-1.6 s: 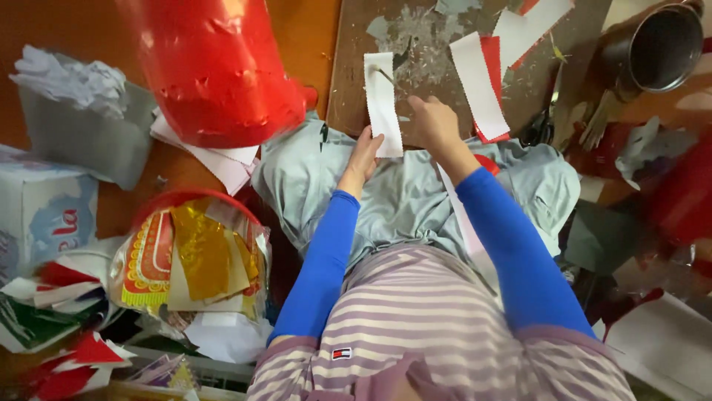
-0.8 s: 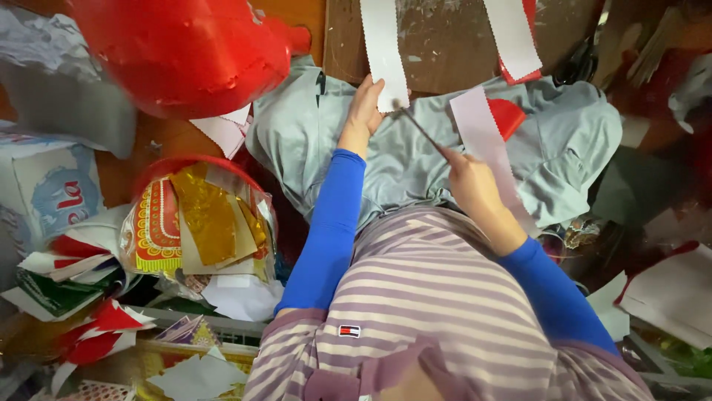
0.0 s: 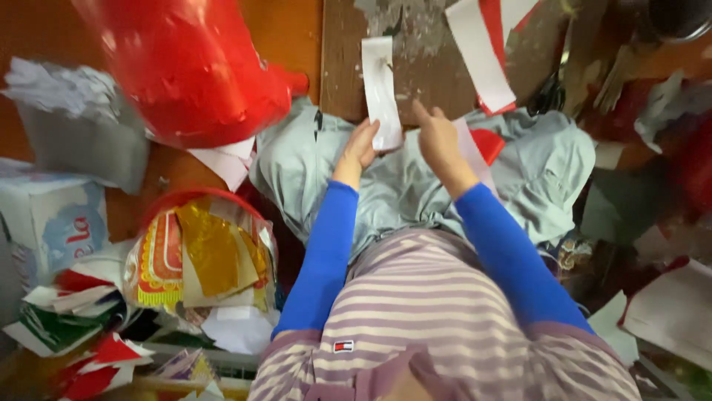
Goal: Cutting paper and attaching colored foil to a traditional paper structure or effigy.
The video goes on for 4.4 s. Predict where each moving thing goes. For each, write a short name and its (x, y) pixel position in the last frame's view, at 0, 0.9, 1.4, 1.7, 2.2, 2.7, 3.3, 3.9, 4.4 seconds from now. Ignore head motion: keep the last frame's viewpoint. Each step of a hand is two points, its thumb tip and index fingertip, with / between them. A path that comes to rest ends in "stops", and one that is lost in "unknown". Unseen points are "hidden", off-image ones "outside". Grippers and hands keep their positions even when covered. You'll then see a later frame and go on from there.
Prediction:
red paper strip with white back: (380, 95) (383, 96) (384, 97) (423, 95) (407, 107) outside outside outside outside
red paper and bamboo horse effigy: (184, 61) (184, 61) (184, 61) (184, 61) (184, 61) (184, 61) outside outside outside
left hand: (379, 119)/(391, 112) (378, 121)/(388, 114) (378, 117)/(391, 112) (400, 109)/(417, 112) (362, 125)/(358, 118) outside outside outside outside
right hand: (425, 122)/(416, 102) (458, 97)/(454, 92) (618, 39)/(633, 20) (427, 125)/(422, 114) (418, 105)/(405, 75) outside outside outside outside

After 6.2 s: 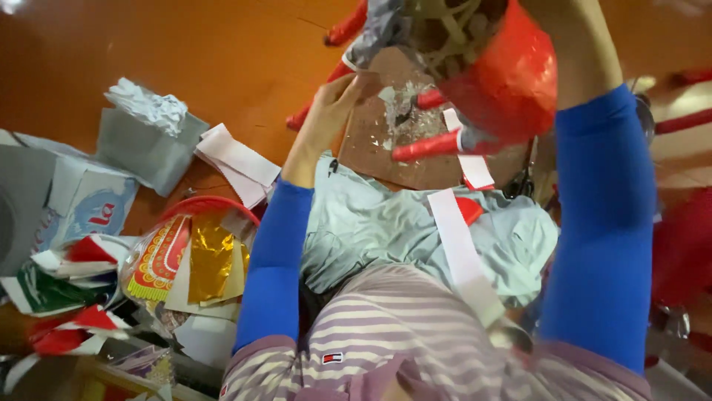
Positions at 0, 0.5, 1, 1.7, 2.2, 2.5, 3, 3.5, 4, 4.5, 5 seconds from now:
red paper and bamboo horse effigy: hidden hidden (473, 70) (464, 54) stops
left hand: (358, 80)/(374, 73) (351, 99)/(350, 88) (391, 117)/(385, 93) (379, 166)/(375, 160) (388, 254)/(382, 263) (381, 199)/(380, 200) (361, 193)/(354, 188) stops

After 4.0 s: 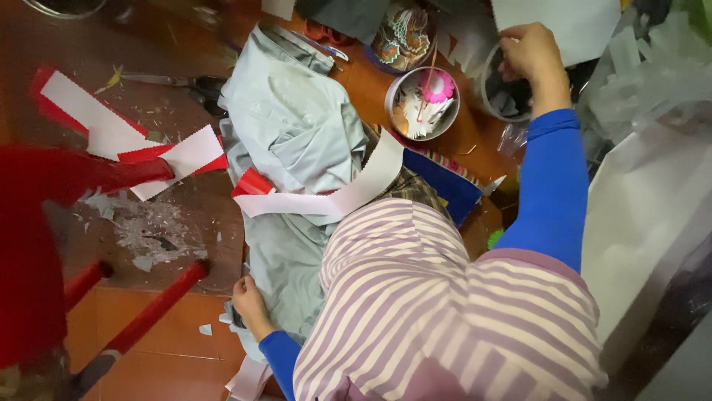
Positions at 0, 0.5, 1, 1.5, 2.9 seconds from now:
left hand: (247, 275)/(246, 276) (246, 276)/(244, 277) (244, 277)/(243, 279) (246, 266)/(245, 269) (260, 260)/(255, 259)
right hand: (504, 41)/(497, 42) (508, 97)/(518, 85) (514, 96)/(518, 80) (522, 90)/(525, 78) unknown

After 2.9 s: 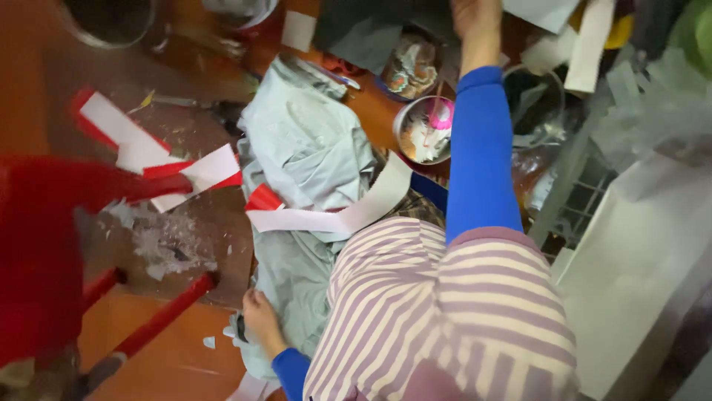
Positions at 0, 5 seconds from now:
left hand: (256, 288)/(250, 286) outside

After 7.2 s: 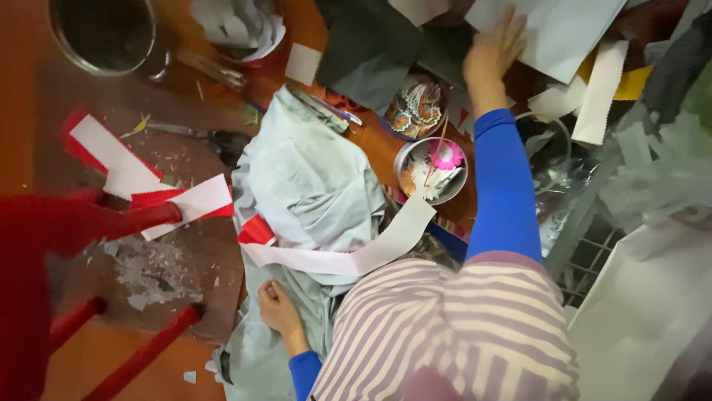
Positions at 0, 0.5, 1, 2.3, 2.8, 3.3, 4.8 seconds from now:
dark green-grey paper sheet: (367, 53) (367, 53) (367, 53) hidden (351, 21) stops
left hand: (275, 282)/(272, 282) (275, 285)/(273, 286) (278, 282)/(275, 282) (276, 294)/(274, 294) (324, 288)/(322, 286) (209, 364)/(213, 360) outside

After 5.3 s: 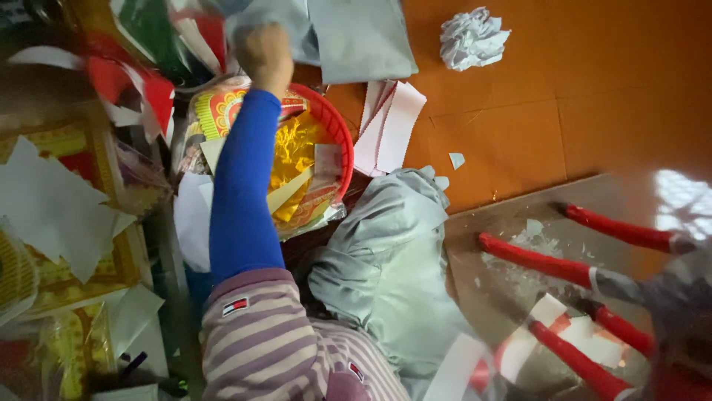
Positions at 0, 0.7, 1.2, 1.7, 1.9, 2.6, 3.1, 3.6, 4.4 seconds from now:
large grey paper sheet: (278, 25) (422, 130) (432, 197) (400, 219) (420, 218) (414, 243) (388, 235) stops
red-handled scissors: outside outside outside outside outside hidden hidden outside (407, 331)
left hand: (270, 28)/(271, 29) (388, 111)/(385, 92) (376, 161)/(381, 149) (332, 177)/(332, 165) (320, 175)/(314, 160) (429, 248)/(443, 224) (412, 232)/(420, 211) (412, 229)/(420, 208) (413, 227)/(414, 205)

